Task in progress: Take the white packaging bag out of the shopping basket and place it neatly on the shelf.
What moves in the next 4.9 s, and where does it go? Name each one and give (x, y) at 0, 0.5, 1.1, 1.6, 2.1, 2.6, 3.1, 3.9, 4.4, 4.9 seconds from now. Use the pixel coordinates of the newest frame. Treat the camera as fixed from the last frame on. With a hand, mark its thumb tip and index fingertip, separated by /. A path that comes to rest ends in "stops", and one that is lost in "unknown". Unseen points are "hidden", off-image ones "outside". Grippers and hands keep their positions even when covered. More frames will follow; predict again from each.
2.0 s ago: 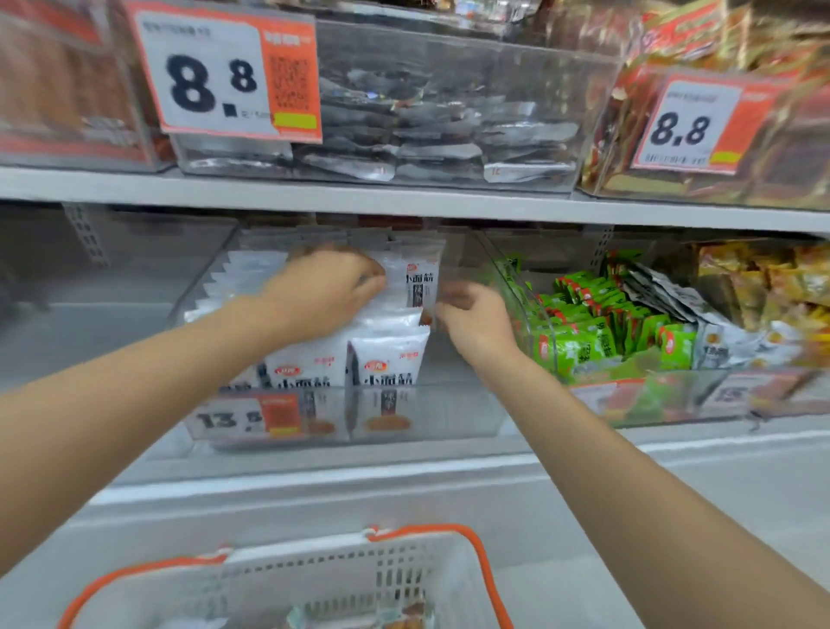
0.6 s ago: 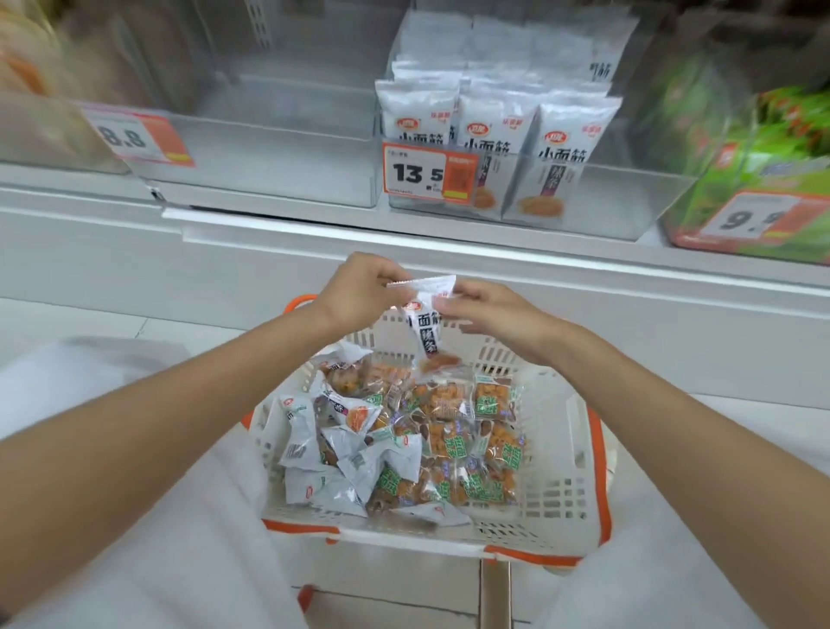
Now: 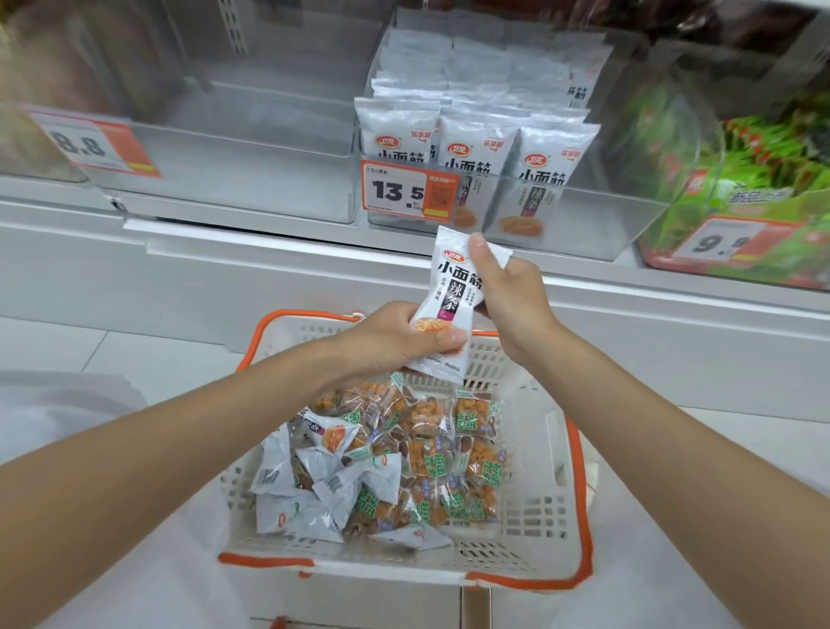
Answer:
white snack packet: (453, 305) (452, 310) (453, 322) (449, 294) (471, 280) (685, 91) (612, 112) (575, 119) (567, 115) (586, 93)
left hand: (466, 335)/(464, 339) (460, 358)/(462, 348) (455, 384)/(454, 358) (456, 349)/(451, 330) (474, 276)/(464, 259) (650, 109)/(660, 86) (575, 122)/(576, 108) (577, 117)/(579, 107) (584, 113)/(576, 110) (573, 111)/(576, 89)
right hand: (472, 235)/(459, 277) (466, 259)/(459, 285) (469, 260)/(459, 282) (475, 262)/(456, 282) (479, 286)/(470, 275) (628, 134)/(647, 120) (601, 142)/(609, 137) (575, 134)/(571, 131) (549, 144)/(568, 136) (612, 130)/(623, 107)

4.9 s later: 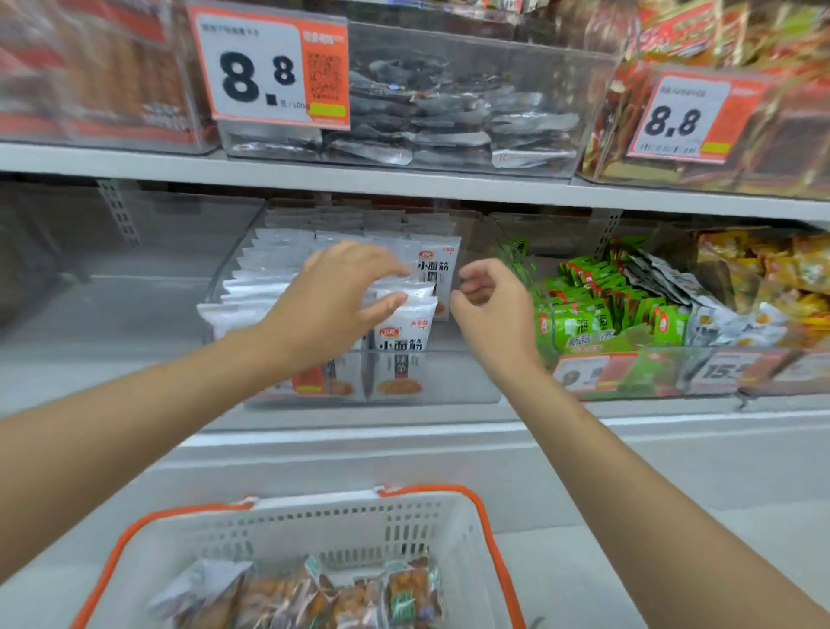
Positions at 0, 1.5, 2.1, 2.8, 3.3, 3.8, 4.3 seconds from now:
white snack packet: hidden outside (269, 508) (292, 510) (285, 507) (296, 567) (313, 565)
left hand: (407, 294)/(410, 273) outside (264, 497)/(274, 490) (246, 473)/(268, 509) (230, 468)/(227, 530) (323, 623)/(333, 563) (345, 597)/(349, 571)
right hand: (455, 297)/(457, 280) outside (302, 524)/(309, 547) (344, 460)/(333, 506) (349, 458)/(360, 510) (318, 485)/(364, 518) (328, 481)/(390, 501)

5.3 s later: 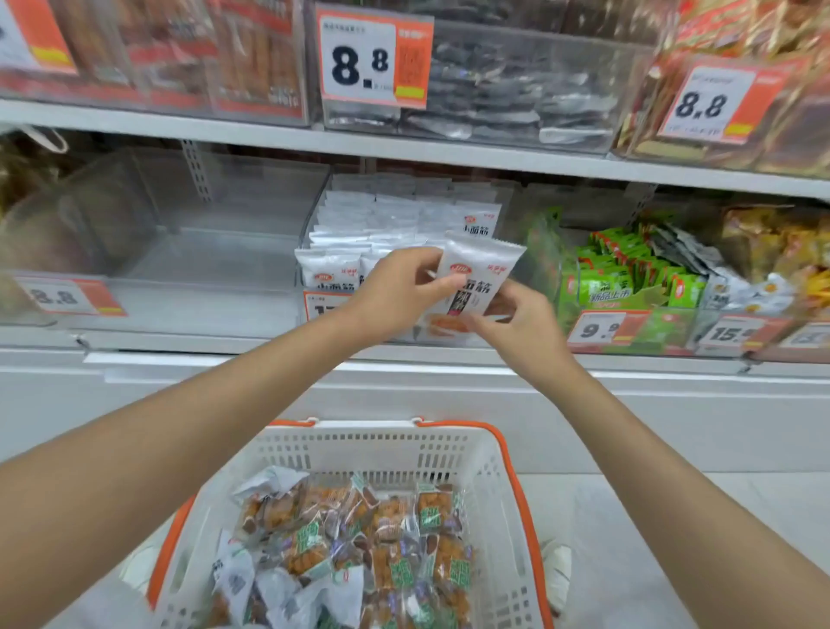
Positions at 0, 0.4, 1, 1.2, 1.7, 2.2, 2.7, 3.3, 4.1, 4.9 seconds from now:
white snack packet: (469, 287) (536, 227) (478, 242) (475, 251) (476, 242) (475, 245) (479, 235) stops
white snack packet: (233, 575) (233, 575) (233, 575) (233, 575) (233, 575) (233, 575) (233, 575) (233, 575) (326, 454) (349, 414)
left hand: (460, 276)/(470, 271) (507, 224)/(518, 218) (473, 242)/(461, 224) (464, 214)/(451, 203) (455, 221)/(435, 207) (456, 217)/(437, 199) (449, 240)/(445, 251) (294, 512)/(283, 518) (316, 427)/(320, 442) (327, 383)/(345, 425)
right hand: (456, 318)/(459, 296) (526, 250)/(532, 241) (489, 257)/(490, 256) (476, 271)/(479, 267) (466, 272)/(475, 264) (461, 276)/(470, 269) (487, 278)/(489, 268) (388, 526)/(392, 520) (372, 419)/(384, 429) (417, 357)/(428, 407)

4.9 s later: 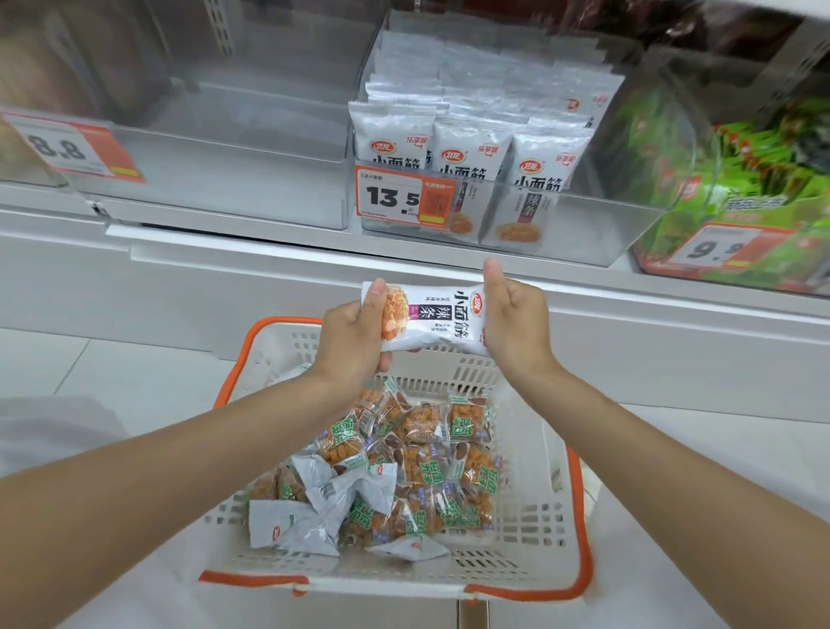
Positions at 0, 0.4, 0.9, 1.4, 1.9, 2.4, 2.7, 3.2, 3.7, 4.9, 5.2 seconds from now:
white snack packet: (428, 318) (441, 366) (437, 335) (503, 288) (683, 85) (570, 148) (562, 146) (583, 137) stops
left hand: (380, 281)/(395, 330) (447, 397)/(441, 380) (440, 366)/(434, 354) (495, 285)/(501, 279) (669, 80)/(668, 81) (580, 84)/(582, 87) (574, 73)/(576, 77) (579, 59)/(573, 68) (533, 156)/(519, 91) (344, 502)/(332, 466) (350, 500)/(342, 476)
right hand: (488, 261)/(497, 321) (445, 288)/(481, 331) (472, 321)/(466, 322) (508, 309)/(499, 290) (668, 117)/(678, 78) (571, 166)/(575, 159) (560, 165)/(562, 162) (597, 148)/(590, 162) (536, 99)/(501, 157) (423, 451)/(434, 459) (419, 454)/(424, 467)

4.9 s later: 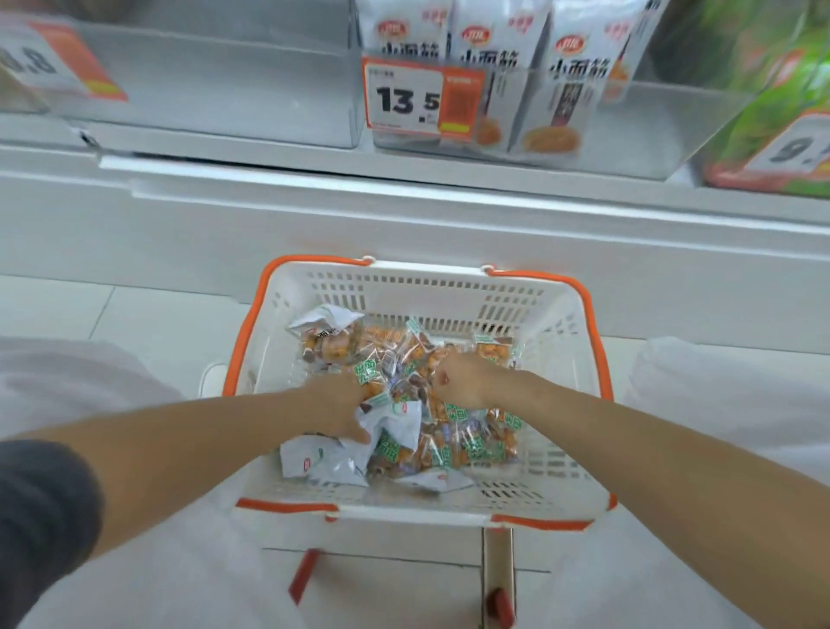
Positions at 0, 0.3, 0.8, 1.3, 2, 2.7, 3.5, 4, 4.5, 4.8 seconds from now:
white snack packet: (389, 421) (398, 424) (440, 305) (451, 289) (482, 285) (573, 160) (640, 26) (626, 30) (652, 17) (652, 17)
left hand: (370, 437)/(356, 404) (375, 434)/(367, 412) (421, 316)/(425, 319) (447, 318)/(460, 311) (475, 329)/(476, 319) (552, 173)/(549, 174) outside outside outside (527, 83)/(534, 103)
right hand: (447, 388)/(459, 396) (444, 391)/(449, 404) (470, 293)/(457, 265) (473, 223)/(497, 259) (490, 196)/(546, 237) (571, 193)/(563, 166) (633, 50)/(651, 33) (626, 59)/(618, 62) (690, 5)/outside (558, 130)/(564, 124)

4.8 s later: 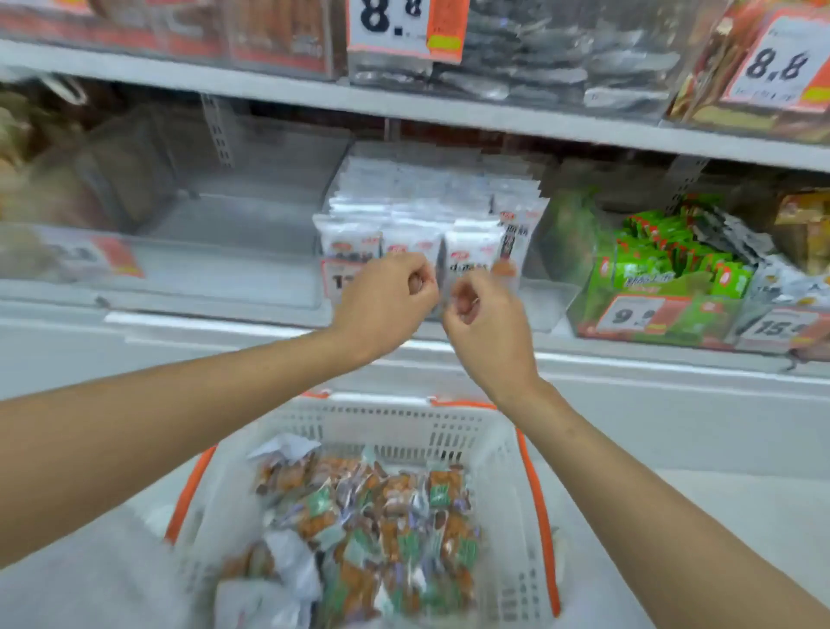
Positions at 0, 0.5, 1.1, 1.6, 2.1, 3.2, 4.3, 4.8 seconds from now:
white snack packet: (293, 562) (293, 562) (341, 509) (371, 425) (360, 417) (411, 370) (512, 245) (515, 245)
left hand: (427, 283)/(433, 295) (267, 517)/(272, 519) (338, 479)/(324, 484) (372, 370)/(366, 390) (349, 353)/(325, 386) (408, 329)/(412, 348) (501, 201)/(504, 200) (503, 200)/(503, 189)
right hand: (454, 308)/(456, 306) (394, 501)/(394, 508) (388, 472)/(384, 461) (371, 457)/(372, 443) (371, 445)/(369, 441) (415, 396)/(408, 382) (509, 269)/(514, 267) (527, 262)/(527, 267)

